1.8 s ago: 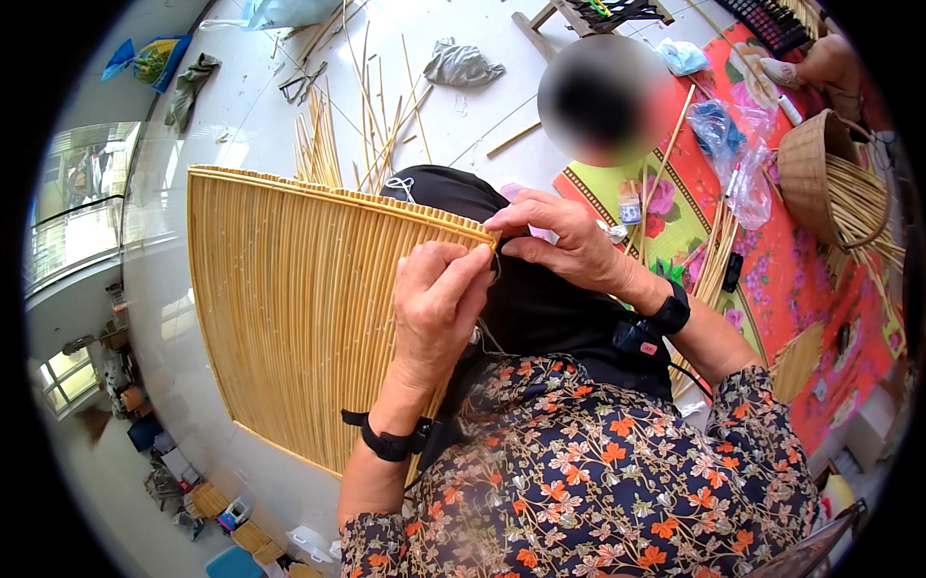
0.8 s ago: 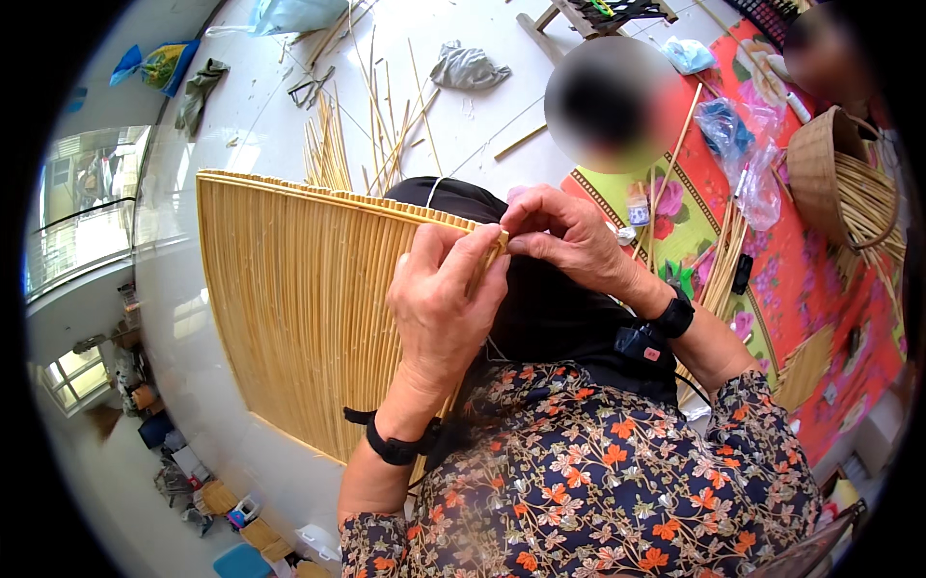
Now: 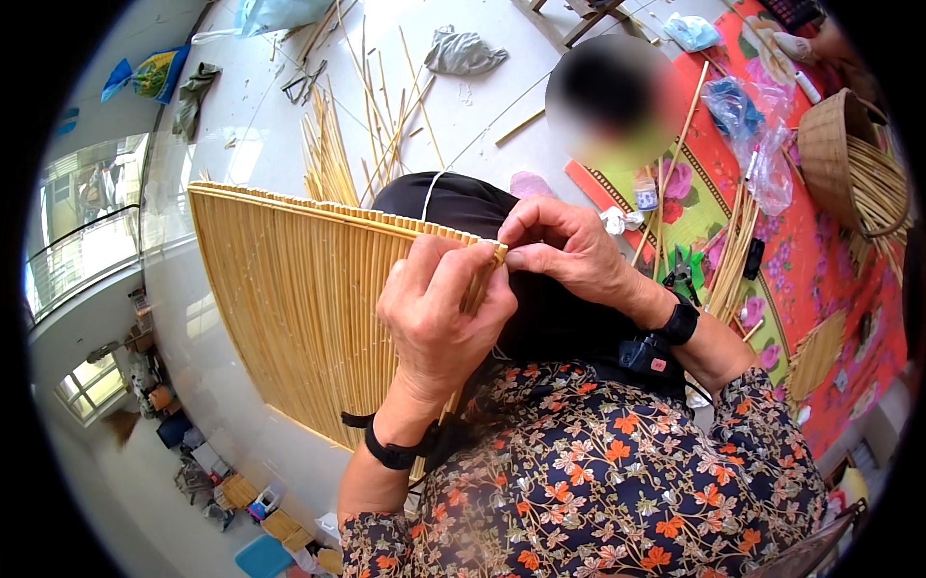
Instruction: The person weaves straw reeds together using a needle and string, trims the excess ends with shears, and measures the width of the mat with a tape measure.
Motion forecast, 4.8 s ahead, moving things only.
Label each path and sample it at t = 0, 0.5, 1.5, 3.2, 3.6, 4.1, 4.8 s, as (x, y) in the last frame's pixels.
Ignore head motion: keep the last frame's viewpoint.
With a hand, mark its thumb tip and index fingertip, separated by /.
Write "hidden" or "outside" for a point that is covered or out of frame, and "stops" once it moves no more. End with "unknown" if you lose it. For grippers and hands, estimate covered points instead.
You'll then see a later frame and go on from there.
woven straw reed mat: (327, 303) (326, 305) (322, 310) (318, 325) stops
left hand: (483, 265)/(484, 251) (482, 298)/(476, 271) (475, 313)/(474, 305) (476, 302)/(470, 304) (477, 302)/(473, 301) (469, 291)/(463, 294) (465, 282)/(458, 285)
right hand: (509, 255)/(499, 241) (512, 268)/(502, 236) (507, 279)/(494, 258) (506, 275)/(495, 267) (510, 269)/(495, 262) (503, 261)/(492, 251) (497, 252)/(489, 242)

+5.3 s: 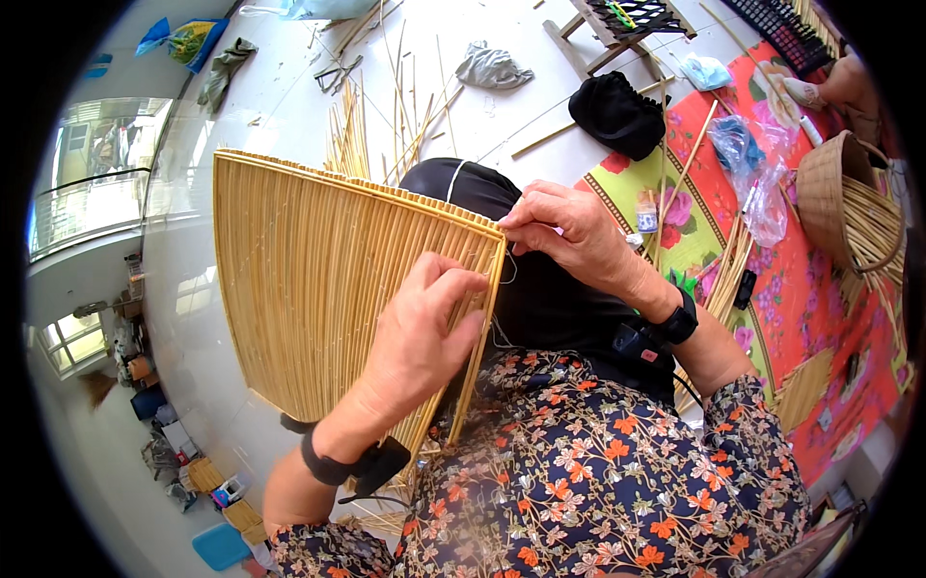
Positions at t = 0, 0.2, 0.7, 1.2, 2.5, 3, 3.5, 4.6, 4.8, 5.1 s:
woven straw reed mat: (340, 286) (341, 286) (341, 284) (340, 290) (361, 282) (353, 265) (359, 270) (370, 252) (370, 246) (358, 243)
left hand: (476, 314)/(476, 289) (476, 326)/(470, 305) (465, 310)/(463, 307) (470, 307)/(464, 302) (479, 316)/(460, 282) (463, 322)/(451, 303) (473, 318)/(460, 296) (458, 299)/(460, 286) (452, 301)/(453, 287) (435, 307)/(434, 293)
right hand: (515, 232)/(507, 224) (516, 233)/(508, 226) (518, 236)/(510, 227) (515, 242)/(517, 228) (523, 223)/(516, 194) (533, 212)/(528, 189) (534, 222)/(529, 195) (556, 170)/(550, 145) (663, 207)/(665, 205) (680, 309)/(686, 302)

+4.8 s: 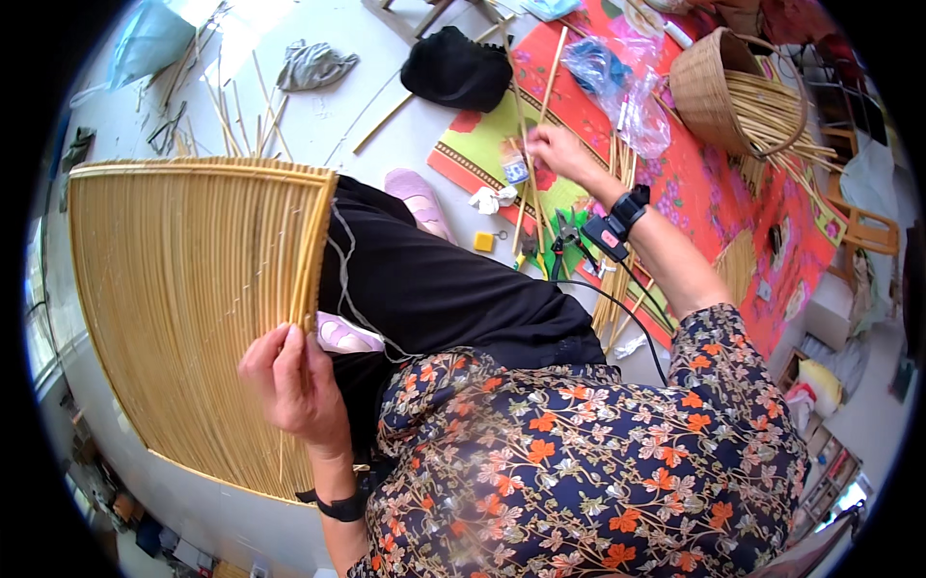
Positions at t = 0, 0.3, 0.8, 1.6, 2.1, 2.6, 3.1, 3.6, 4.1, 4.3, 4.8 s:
woven straw reed mat: (200, 315) (191, 316) (203, 321) (207, 338) (209, 338) (210, 337) (209, 333) (209, 336) (208, 339) (207, 340) (206, 347)
black and red pruning shears: (566, 240) (566, 240) (583, 242) (393, 266) (237, 399) (284, 375) (278, 367) (276, 372) (267, 378) (277, 380) (279, 387)
left hand: (305, 340)/(295, 325) (292, 352)/(282, 339) (292, 351)/(280, 341) (310, 335)/(294, 334) (319, 331)/(298, 332) (317, 332)/(296, 333) (318, 338)/(296, 343) stops
right hand: (526, 150)/(528, 147) (586, 248)/(590, 238) (596, 249)/(601, 239) (479, 231)/(450, 206) (468, 410)/(407, 318) (446, 365)/(410, 320) (435, 352)/(398, 315) (435, 352)/(396, 321) (435, 361)/(397, 324) (451, 366)/(414, 328) (449, 371)/(419, 335)

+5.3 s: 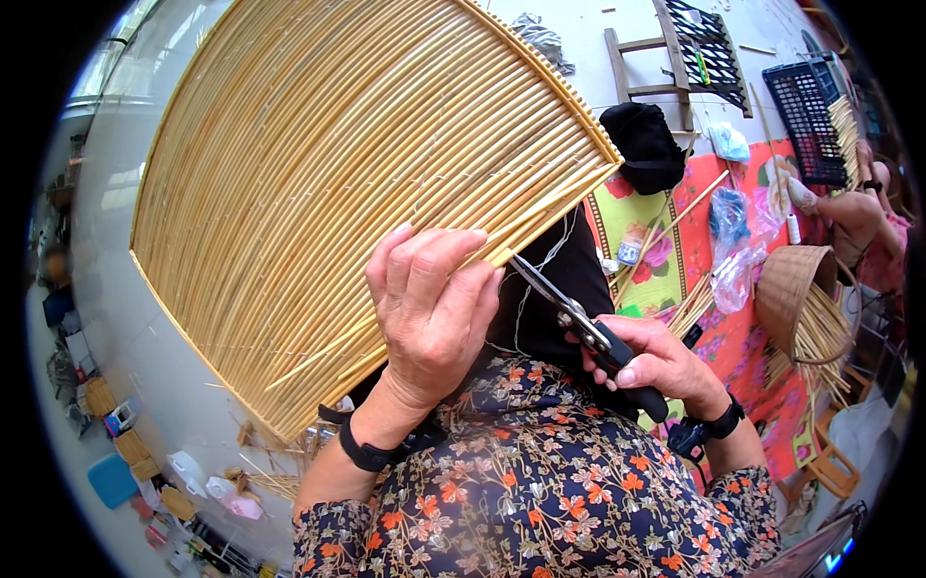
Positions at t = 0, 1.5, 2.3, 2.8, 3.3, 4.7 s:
black and red pruning shears: (587, 329) (593, 332) (594, 343) (598, 352) (599, 344) (602, 378)
left hand: (487, 275)/(486, 270) (488, 280)/(487, 273) (489, 280)/(489, 273) (495, 284)/(493, 277) (489, 282)/(489, 277) (487, 270)/(476, 233)
right hand: (612, 382)/(574, 345) (616, 386)/(578, 340) (605, 398)/(579, 351) (625, 401)/(586, 363) (621, 399)/(581, 352) (622, 423)/(601, 342)

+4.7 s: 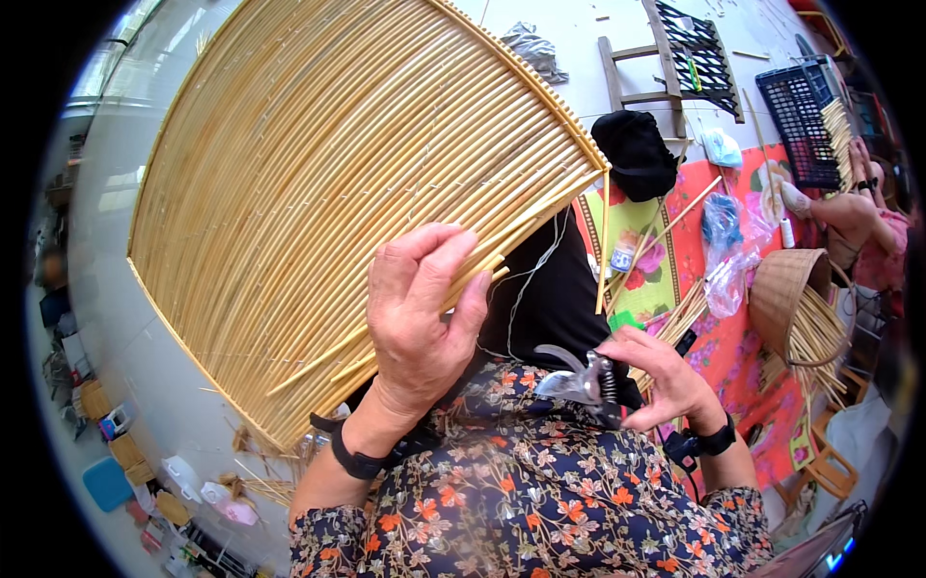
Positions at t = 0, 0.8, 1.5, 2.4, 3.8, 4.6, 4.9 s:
woven straw reed mat: (333, 188) (342, 171) (354, 167) (345, 167) (355, 164) stops
black and red pruning shears: (599, 386) (540, 350) (618, 373) (691, 343) (625, 293) stops
left hand: (484, 280)/(473, 244) (478, 273)/(472, 241) (473, 255)/(471, 242) (471, 258)/(477, 237) (474, 265)/(479, 243) (474, 272)/(486, 244) unknown
right hand: (619, 430)/(598, 350) (571, 386)/(555, 323) (643, 416)/(600, 343) (717, 398)/(651, 337) (672, 314)/(586, 319) (648, 337)/(619, 342) (645, 335)/(622, 343)

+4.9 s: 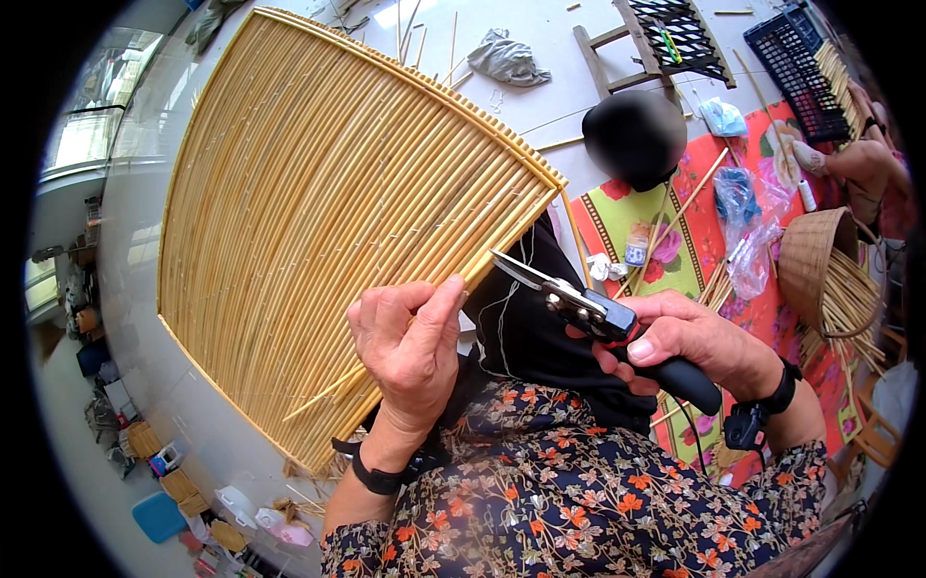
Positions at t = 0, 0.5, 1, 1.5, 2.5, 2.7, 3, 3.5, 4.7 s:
black and red pruning shears: (596, 314) (590, 324) (657, 355) (601, 332) (592, 330) (590, 334) (638, 401) (631, 285) hidden
right hand: (619, 348)/(601, 356) (620, 376)/(574, 334) (726, 405)/(607, 368) (635, 383)/(586, 356) (623, 375)/(577, 348) (621, 384)/(577, 344) (680, 452)/(605, 372) (624, 317)/(635, 287) (585, 261)/(567, 253)

